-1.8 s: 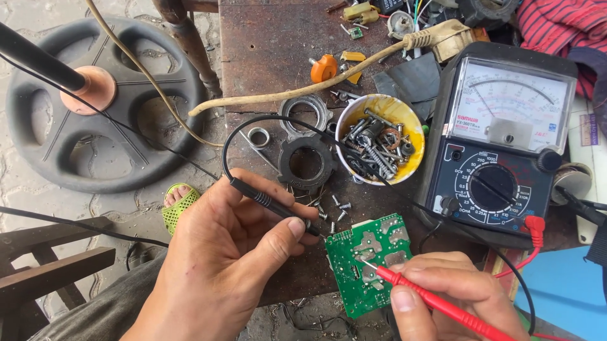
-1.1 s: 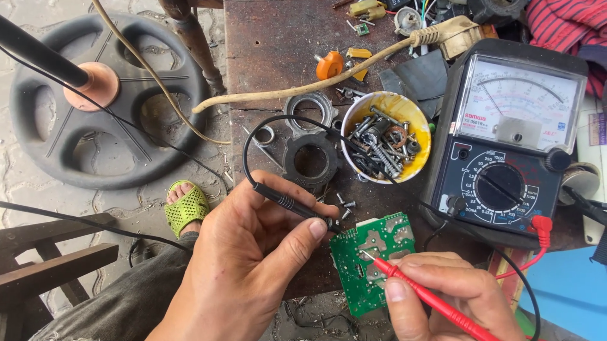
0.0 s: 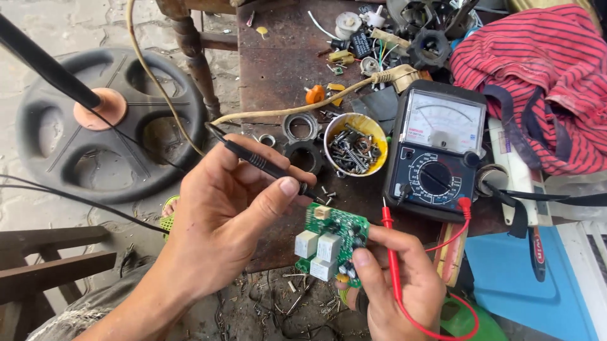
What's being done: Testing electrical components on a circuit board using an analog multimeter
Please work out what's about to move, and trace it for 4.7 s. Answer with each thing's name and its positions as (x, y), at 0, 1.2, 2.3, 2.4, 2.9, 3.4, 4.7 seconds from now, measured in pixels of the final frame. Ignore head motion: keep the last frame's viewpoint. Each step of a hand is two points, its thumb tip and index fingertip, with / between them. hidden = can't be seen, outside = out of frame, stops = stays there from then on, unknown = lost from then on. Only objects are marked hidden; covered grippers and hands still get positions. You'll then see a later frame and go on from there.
green circuit board: (332, 245) (290, 254) (343, 235) (343, 231) (292, 224) (284, 221) (324, 227)
black multimeter probe: (270, 169) (246, 192) (258, 164) (248, 161) (227, 169) (212, 186) (264, 212)
red multimeter probe: (392, 251) (346, 252) (365, 222) (366, 220) (331, 226) (366, 232) (424, 205)
left hand: (293, 184)/(289, 169) (264, 205)/(260, 204) (277, 180)/(275, 164) (266, 170)/(259, 163) (239, 176)/(243, 177) (233, 195)/(228, 191) (289, 227)/(280, 210)
right hand: (360, 253)/(369, 234) (314, 262)/(318, 226) (318, 259)/(343, 203) (325, 259)/(347, 205) (263, 266)/(312, 201) (343, 257)/(348, 211) (400, 200)/(389, 206)

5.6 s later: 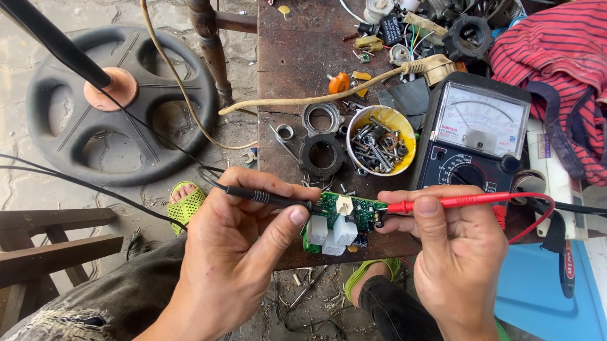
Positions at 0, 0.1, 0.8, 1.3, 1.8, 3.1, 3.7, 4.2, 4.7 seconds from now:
right hand: (427, 196)/(418, 201) (426, 192)/(417, 199) (423, 186)/(412, 188) (423, 187)/(415, 191) (421, 189)/(405, 192) (426, 188)/(409, 194) stops

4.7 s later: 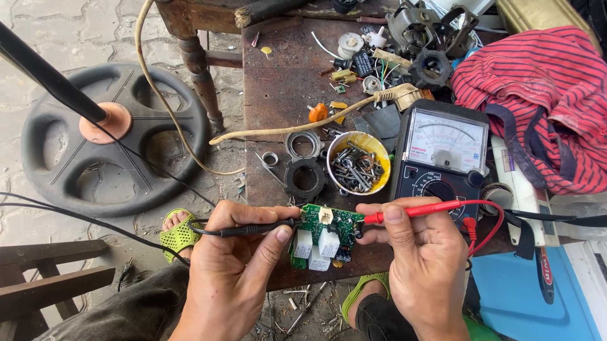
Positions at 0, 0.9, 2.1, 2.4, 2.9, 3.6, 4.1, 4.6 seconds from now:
black multimeter probe: (257, 228) (263, 222) (267, 224) (268, 224) (263, 225) (264, 226) (266, 226) (271, 227)
left hand: (287, 234)/(272, 225) (291, 227)/(281, 216) (294, 227)/(287, 217) (294, 227)/(287, 217) (291, 229)/(282, 220) (293, 229)/(284, 220) (294, 228)/(283, 220) (299, 231)/(289, 221)

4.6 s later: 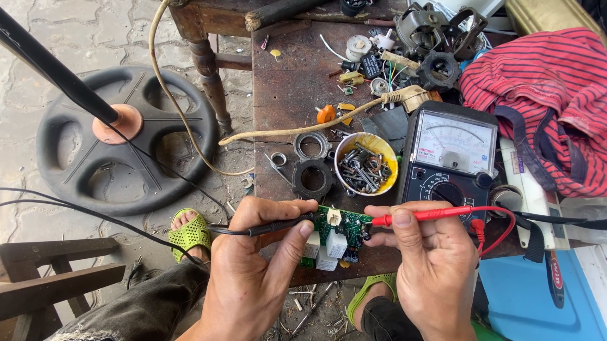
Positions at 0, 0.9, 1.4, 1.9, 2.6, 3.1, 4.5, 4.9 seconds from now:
green circuit board: (334, 237) (334, 238) (334, 237) (334, 237) (334, 237) (333, 237) (345, 240) (347, 239)
black multimeter probe: (280, 225) (278, 228) (281, 229) (280, 230) (275, 229) (277, 230) (301, 225) (316, 223)
left hand: (307, 229)/(298, 220) (305, 231)/(296, 222) (306, 232)/(297, 223) (306, 233)/(297, 223) (301, 234)/(292, 224) (302, 233)/(293, 223) (328, 227)/(316, 215) (336, 227)/(333, 210)

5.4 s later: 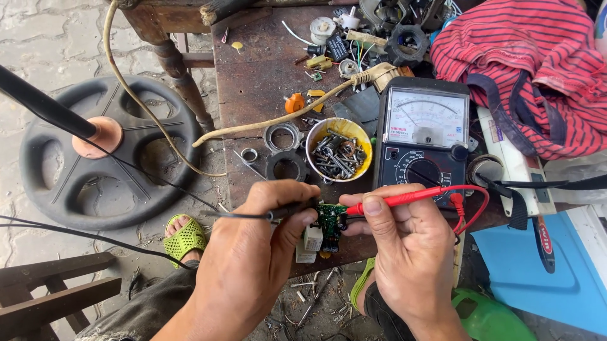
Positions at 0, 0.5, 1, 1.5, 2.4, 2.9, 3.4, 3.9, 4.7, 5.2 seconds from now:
green circuit board: (322, 230) (324, 230) (324, 230) (325, 230) (311, 229) (315, 226) (312, 229) (310, 243) (302, 242) (302, 242)
black multimeter probe: (293, 207) (301, 180) (307, 185) (306, 187) (192, 272) (213, 261) (225, 254) (233, 250) (208, 227) (222, 225)
red multimeter probe: (395, 201) (396, 201) (396, 201) (396, 201) (398, 200) (405, 198) (404, 200) (416, 229) (390, 235) (408, 244)
left hand: (307, 213)/(307, 190) (310, 198)/(305, 158) (314, 200)/(311, 170) (313, 202)/(306, 183) (268, 265)/(250, 284) unknown
right hand: (373, 200)/(366, 201) (375, 200)/(366, 200) (375, 199)/(368, 200) (373, 199)/(367, 201) (378, 198)/(373, 202) (387, 192)/(385, 195) (383, 195)/(381, 200) (403, 228)/(385, 227) (371, 233)/(360, 239) (377, 235)/(382, 224)

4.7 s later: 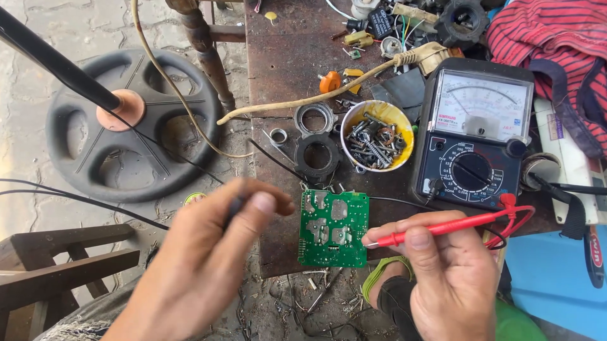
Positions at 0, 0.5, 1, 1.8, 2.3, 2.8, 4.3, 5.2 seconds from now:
black multimeter probe: (237, 206) (254, 204) (284, 189) (256, 191) (255, 195) (257, 196) (259, 206) (273, 180)
red multimeter probe: (434, 229) (452, 241) (428, 242) (420, 241) (409, 237) (408, 239) (406, 244) (418, 263)
left hand: (269, 205)/(292, 215) (247, 181)/(263, 203) (306, 196)/(305, 191) (288, 204)/(278, 186) (288, 205)/(284, 201) (290, 208)/(282, 201) (292, 220)/(286, 215) (302, 200)/(301, 187)
right hand: (414, 226)/(398, 231) (417, 229)/(422, 217) (391, 231)/(400, 222) (385, 228)/(392, 219) (375, 224)/(384, 216) (372, 226)/(383, 219) (371, 232)/(379, 225) (383, 244)/(392, 235)

